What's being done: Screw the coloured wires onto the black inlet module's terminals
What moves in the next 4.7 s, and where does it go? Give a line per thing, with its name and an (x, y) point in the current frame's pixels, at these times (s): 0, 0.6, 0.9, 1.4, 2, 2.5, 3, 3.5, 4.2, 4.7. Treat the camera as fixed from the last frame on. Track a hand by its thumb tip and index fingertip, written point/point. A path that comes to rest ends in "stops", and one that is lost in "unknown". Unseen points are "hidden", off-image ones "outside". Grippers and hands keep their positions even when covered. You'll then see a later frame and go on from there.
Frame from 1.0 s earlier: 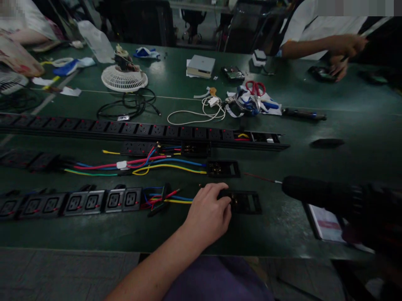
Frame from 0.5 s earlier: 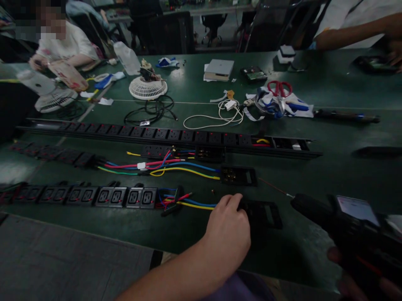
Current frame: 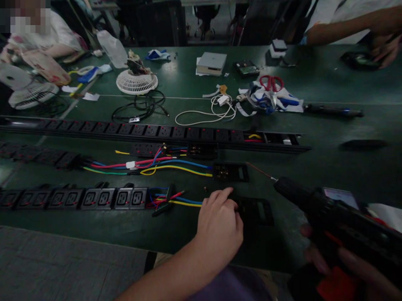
black and orange cordless drill: hidden (335, 224) (330, 219) (327, 215) (333, 217) (339, 217) (344, 220) (349, 223) (343, 219) (341, 219)
blue and yellow wire pair: (190, 202) (192, 203) (193, 203) (192, 203) (190, 203) (192, 203) (193, 203) (197, 202) stops
left hand: (235, 212)/(239, 211) (237, 206)/(237, 209) (237, 205)/(238, 207) (237, 205)/(238, 210) (225, 211)/(231, 206) (230, 210)/(233, 209) (233, 209)/(236, 208) (235, 214)/(242, 210) (235, 212)/(237, 213) (234, 217)/(238, 215)

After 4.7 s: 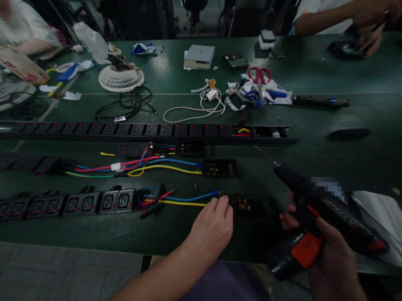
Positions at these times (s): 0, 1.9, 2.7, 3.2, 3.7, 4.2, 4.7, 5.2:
black and orange cordless drill: (327, 209) hidden (305, 221) (300, 216) (299, 215) (298, 213) (300, 215) (294, 212)
black inlet module: (254, 207) hidden (245, 210) (245, 211) (246, 215) (246, 220) (247, 221) (237, 215)
blue and yellow wire pair: (190, 201) (174, 200) stops
left hand: (225, 213)/(229, 211) (207, 204)/(211, 200) (209, 205)/(211, 205) (210, 206)/(212, 207) (211, 208)/(211, 208) (210, 211)/(210, 212) stops

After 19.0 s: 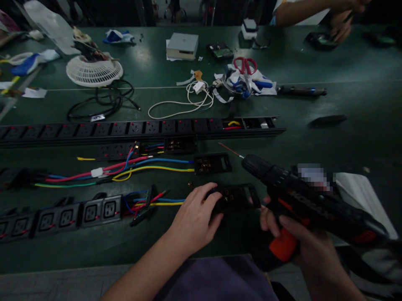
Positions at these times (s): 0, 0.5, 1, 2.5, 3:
black and orange cordless drill: (305, 201) (306, 203) (296, 197) (280, 174) (279, 176)
blue and yellow wire pair: (175, 202) (175, 202) (173, 202) (167, 200) (170, 201)
left hand: (218, 212)/(222, 196) (215, 212)/(227, 200) (206, 205)/(215, 192) (203, 198)/(209, 198) (208, 203)/(214, 195)
right hand: (280, 214)/(266, 202) (278, 214)/(264, 203) (274, 213)/(261, 201) (262, 190)/(251, 184) (257, 194)/(249, 189)

